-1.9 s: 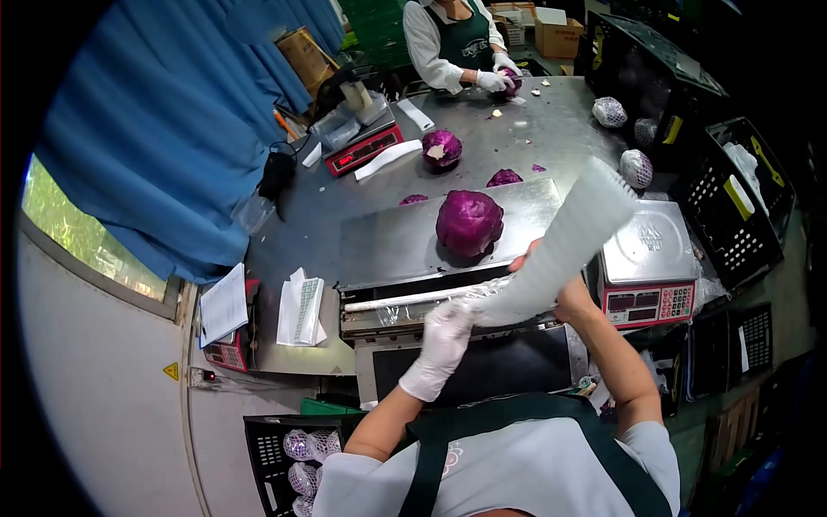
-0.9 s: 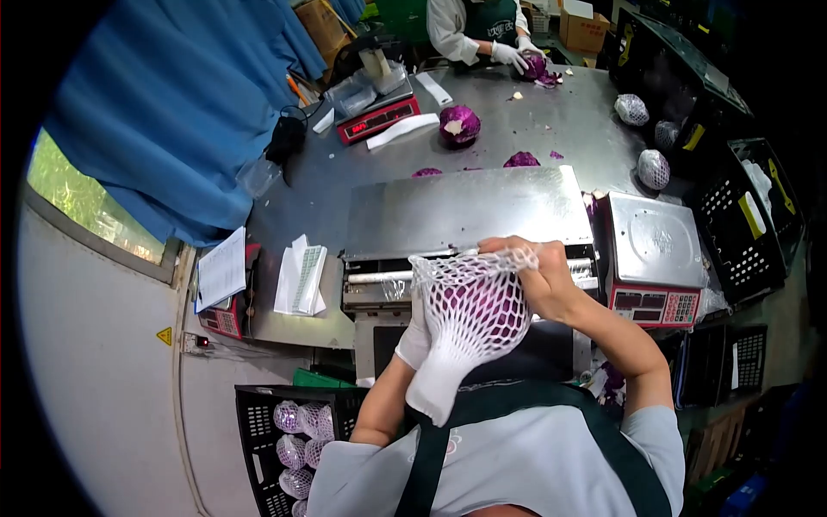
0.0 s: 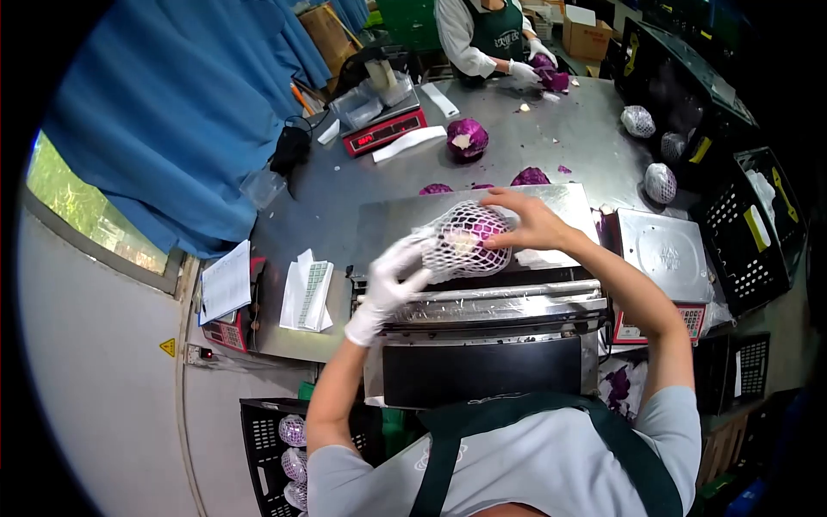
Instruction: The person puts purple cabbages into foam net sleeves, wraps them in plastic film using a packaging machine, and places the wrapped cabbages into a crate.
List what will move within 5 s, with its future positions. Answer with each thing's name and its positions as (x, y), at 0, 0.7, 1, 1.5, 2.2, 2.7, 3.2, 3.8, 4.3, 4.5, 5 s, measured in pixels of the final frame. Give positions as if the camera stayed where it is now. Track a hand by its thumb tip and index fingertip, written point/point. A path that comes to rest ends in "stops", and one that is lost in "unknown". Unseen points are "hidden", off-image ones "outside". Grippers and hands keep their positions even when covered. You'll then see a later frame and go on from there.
large purple cabbage: (472, 239) (487, 243) (487, 243) (480, 232) (490, 383) (496, 383) (565, 452) (547, 410) (550, 403) (558, 404) (540, 402)
white foam net sleeve: (465, 240) (485, 244) (485, 244) (479, 232) (487, 384) (492, 383) (556, 451) (543, 409) (546, 401) (554, 402) (537, 401)
clear plastic film sheet: (485, 305) (488, 306) (503, 349) (479, 260) (495, 380) (497, 380) (554, 451) (542, 410) (545, 402) (552, 403) (535, 402)
small purple cabbage: (600, 227) (600, 227) (600, 227) (600, 227) (600, 227) (600, 227) (600, 227) (587, 228) (682, 227) (752, 298) (754, 403)
left hand: (428, 267)/(430, 243) (421, 308)/(437, 298) (407, 356)/(408, 358) (470, 275)/(452, 213) (449, 354)/(466, 378) (457, 355)/(453, 354) (571, 367)/(585, 384) (516, 375)/(545, 373) (512, 377)/(541, 367) (522, 371)/(548, 370) (490, 370)/(511, 372)
right hand: (490, 246)/(484, 201) (546, 304)/(539, 299) (585, 365)/(579, 366) (502, 273)/(500, 205) (537, 372)/(526, 396) (547, 357)/(551, 366) (535, 440)/(538, 421) (585, 232)/(587, 215) (704, 236)/(678, 207) (769, 326)/(759, 285) (733, 404)/(743, 404)

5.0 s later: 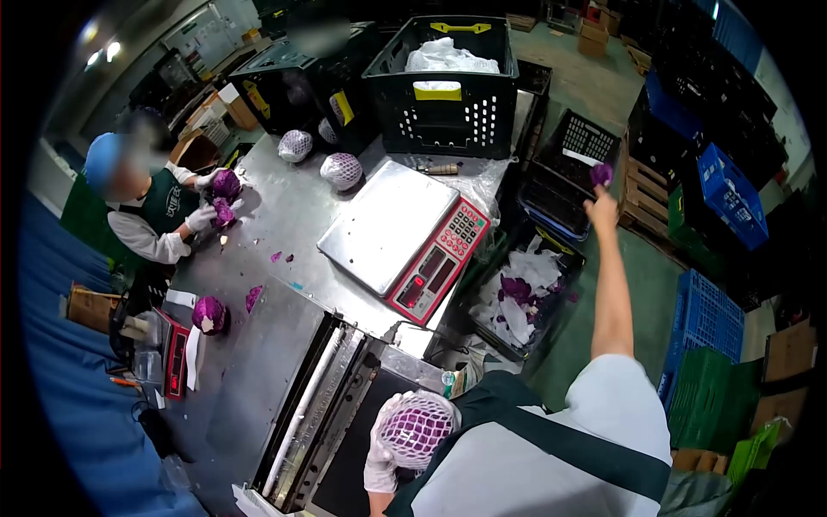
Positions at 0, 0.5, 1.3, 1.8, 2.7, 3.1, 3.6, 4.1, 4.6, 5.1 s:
large purple cabbage: (417, 429) (413, 436) outside outside hidden hidden hidden hidden hidden hidden
white foam net sleeve: (419, 428) (414, 435) outside outside hidden hidden hidden hidden hidden hidden
clear plastic film sheet: (419, 429) (414, 436) outside outside hidden hidden hidden hidden hidden hidden
dark purple cabbage: (225, 185) (225, 185) (225, 185) (225, 185) (225, 185) (225, 185) (249, 299) (280, 216) (389, 209) (381, 217)
white foam net sleeve: (194, 357) (194, 357) (194, 357) (194, 357) (194, 357) (194, 357) (192, 352) (200, 359) (188, 360) (253, 377)
left hand: (355, 456)/(378, 435) (362, 452)/(383, 431) outside outside (211, 451)/(207, 445) (201, 376)/(202, 378) (196, 371)/(188, 367) (208, 378)/(203, 373) (184, 363)/(185, 361) (234, 416)/(229, 383)
right hand: (585, 202)/(594, 188) (503, 271)/(506, 268) (388, 516)/(384, 514) outside (336, 438)/(332, 428) (221, 324)/(206, 304) (219, 318)/(223, 293) (232, 234)/(238, 228) (366, 232)/(381, 185) (383, 235)/(397, 182)

